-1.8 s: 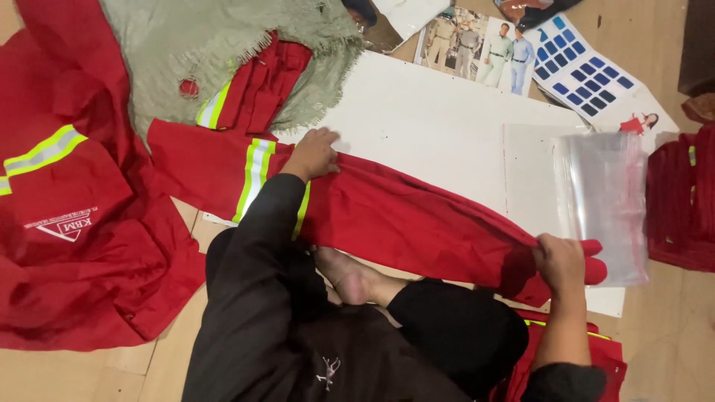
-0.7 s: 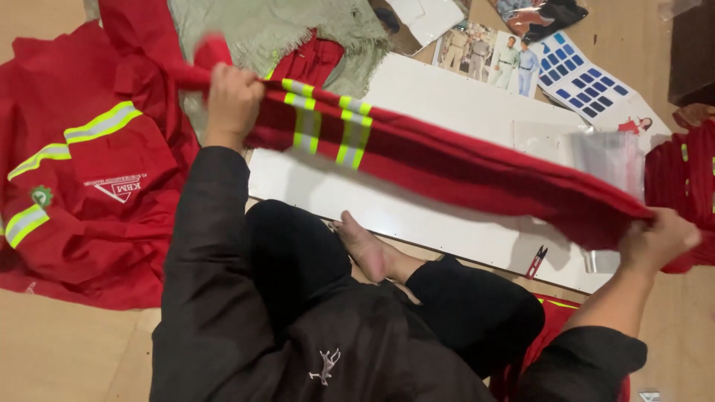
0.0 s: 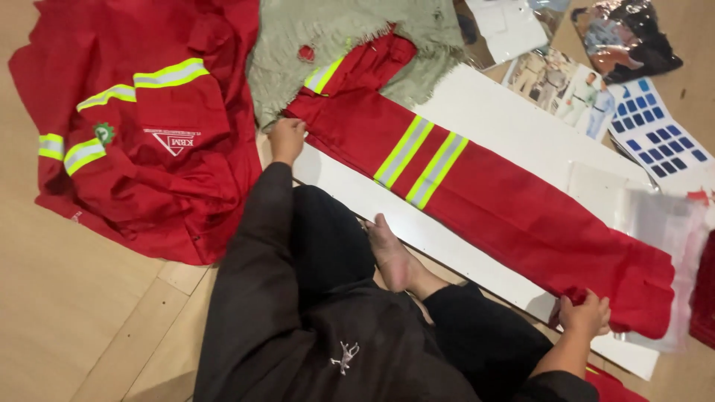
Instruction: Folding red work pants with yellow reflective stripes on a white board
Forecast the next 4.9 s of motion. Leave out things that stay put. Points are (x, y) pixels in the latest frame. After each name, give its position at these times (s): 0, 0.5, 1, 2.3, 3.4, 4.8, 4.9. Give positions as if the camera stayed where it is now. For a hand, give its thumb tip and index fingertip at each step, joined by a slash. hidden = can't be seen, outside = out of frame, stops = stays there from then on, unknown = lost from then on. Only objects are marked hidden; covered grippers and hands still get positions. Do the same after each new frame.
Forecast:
red work pants with yellow reflective stripes: (492, 207) (490, 208) (492, 203) (467, 205) (424, 198) (450, 201) (451, 201)
left hand: (305, 124)/(303, 122) (317, 113)/(309, 112) (322, 134)/(307, 135) (315, 86)/(298, 94) (281, 123)/(269, 110) (407, 181)/(393, 147) (406, 181)/(392, 147)
right hand: (561, 292)/(586, 286) (502, 251)/(525, 246) (491, 258)/(523, 246) (440, 222)/(464, 203) (550, 237)/(576, 244) (611, 298)/(608, 307) (616, 300)/(618, 307)

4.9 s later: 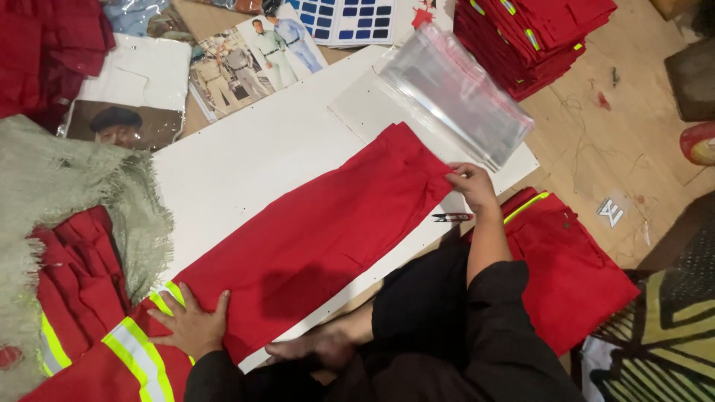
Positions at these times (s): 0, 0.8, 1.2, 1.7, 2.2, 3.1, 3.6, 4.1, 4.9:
red work pants with yellow reflective stripes: (274, 266) (276, 267) (263, 267) (326, 236) (335, 231) (321, 227) stops
left hand: (227, 291)/(180, 283) (226, 292)/(178, 283) (232, 282)/(192, 269) (280, 271)/(254, 249) (265, 286)/(219, 265) (144, 289)/(112, 276) (160, 356)/(152, 333) (131, 365)/(123, 354) (186, 315)/(192, 314)
right hand: (448, 178)/(454, 181) (440, 180)/(446, 179) (434, 188)/(447, 185) (322, 227)/(316, 205) (345, 184)/(358, 158) (301, 227)/(310, 196) (293, 276)/(277, 244) (294, 284)/(280, 278) (278, 305)/(262, 286)

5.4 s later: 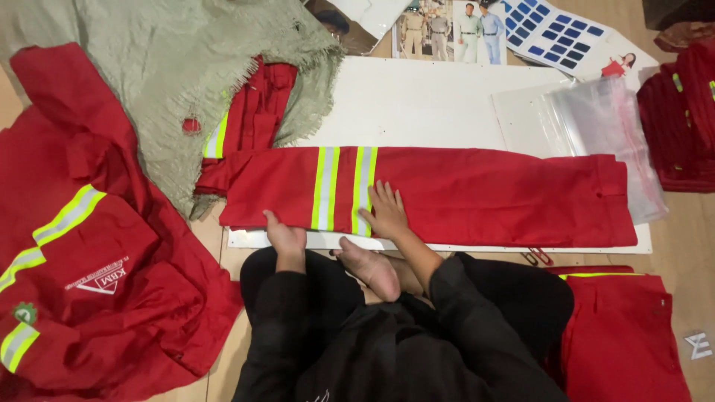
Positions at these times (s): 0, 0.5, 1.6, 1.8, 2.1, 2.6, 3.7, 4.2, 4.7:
red work pants with yellow reflective stripes: (430, 195) (424, 196) (491, 205) (487, 201) (489, 199) (486, 201) (415, 171) (424, 168) (423, 175)
left hand: (262, 210)/(272, 199) (260, 209)/(267, 194) (374, 184)/(373, 180) (374, 188)/(371, 182) (375, 189)/(372, 184) (383, 186)/(377, 177) (321, 198)/(290, 173) (308, 190)/(305, 176) (310, 196)/(304, 177)
right hand: (359, 210)/(369, 188) (352, 195)/(367, 171) (415, 235)/(412, 234) (446, 226)/(448, 225) (471, 207)/(482, 209) (501, 217)/(516, 229) (441, 186)/(454, 181) (460, 199)/(478, 188) (456, 200)/(467, 196)

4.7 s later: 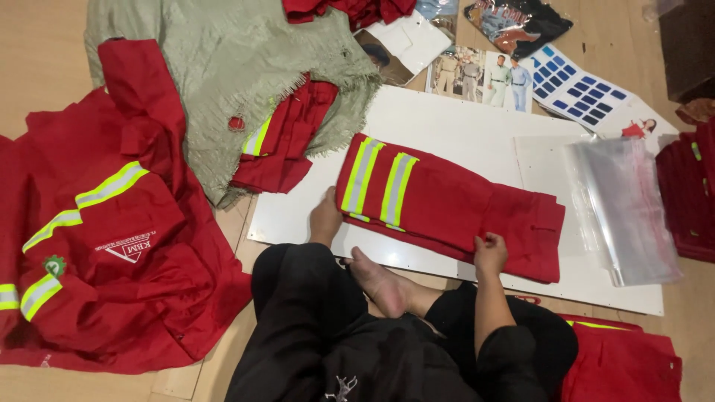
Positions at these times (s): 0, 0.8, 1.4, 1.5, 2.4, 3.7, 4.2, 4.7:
red work pants with yellow reflective stripes: (447, 205) (448, 205) (449, 216) (445, 210) (420, 225) (416, 229) (449, 177) (453, 216)
left hand: (338, 208)/(335, 190) (335, 213)/(337, 202) (408, 246)/(395, 204) (363, 196)/(358, 204) (222, 207)/(211, 202) (254, 167)/(254, 173) (263, 172)/(259, 177) (259, 196)/(258, 193)
right hand: (476, 237)/(488, 234) (469, 236)/(484, 233) (410, 226)/(420, 203) (401, 220)/(411, 197) (587, 273)/(593, 271) (533, 230)/(556, 226) (581, 268)/(575, 256) (529, 255)/(530, 240)

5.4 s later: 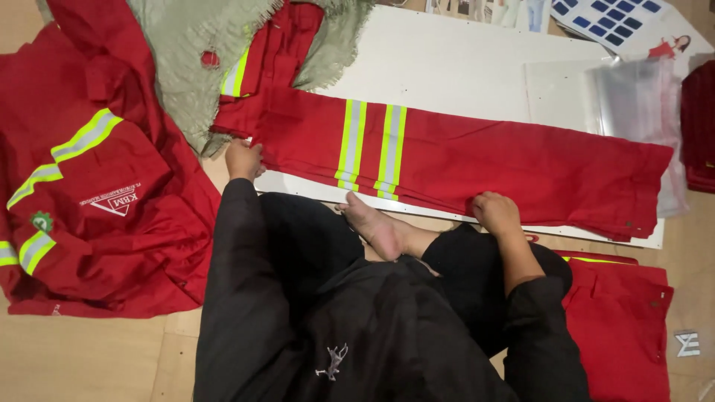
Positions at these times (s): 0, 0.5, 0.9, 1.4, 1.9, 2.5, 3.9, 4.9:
red work pants with yellow reflective stripes: (452, 162) (450, 156) (448, 155) (447, 156) (448, 163) (443, 155) (459, 157) (431, 161)
left hand: (259, 145)/(251, 146) (249, 132)/(249, 139) (246, 120)/(245, 129) (243, 98)/(242, 109) (252, 95)/(247, 103) (248, 74)/(246, 83) (265, 139)/(249, 141) (374, 179)/(363, 153)
right hand: (472, 208)/(476, 206) (463, 205)/(468, 201) (461, 203)/(466, 196) (448, 188)/(450, 185) (385, 168)/(384, 163) (400, 151)/(408, 145) (383, 196)/(379, 183) (386, 201)/(388, 192)

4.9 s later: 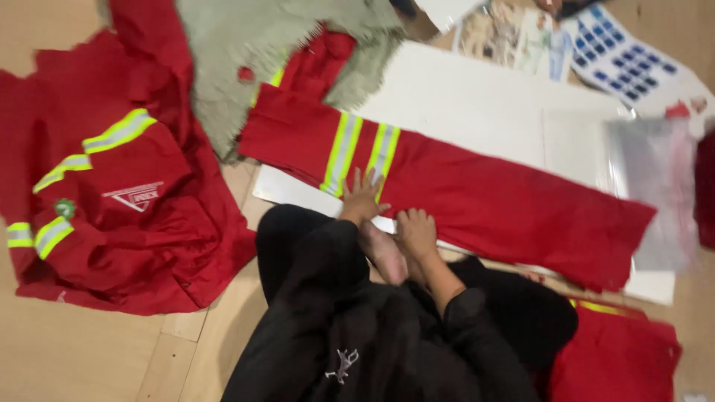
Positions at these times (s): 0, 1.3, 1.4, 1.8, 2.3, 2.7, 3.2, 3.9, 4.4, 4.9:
red work pants with yellow reflective stripes: (447, 192) (418, 198) (421, 199) (420, 198) (424, 200) (414, 188) (414, 190) (418, 185) (426, 183) (471, 189)
left hand: (390, 205)/(380, 178) (375, 211)/(379, 177) (388, 214)/(379, 174) (395, 212)/(382, 170) (392, 212)/(381, 171) (386, 209)/(379, 168) (392, 209)/(381, 171) (394, 204)/(381, 167) (395, 202)/(382, 163) (435, 201)/(422, 161)
right hand: (400, 227)/(403, 219) (370, 199)/(378, 176) (401, 184)/(414, 163) (532, 179)/(564, 180) (444, 140)/(444, 141) (392, 184)/(403, 156) (609, 217)/(619, 206) (611, 245)/(653, 258) (661, 238)/(667, 263) (507, 184)/(529, 170)

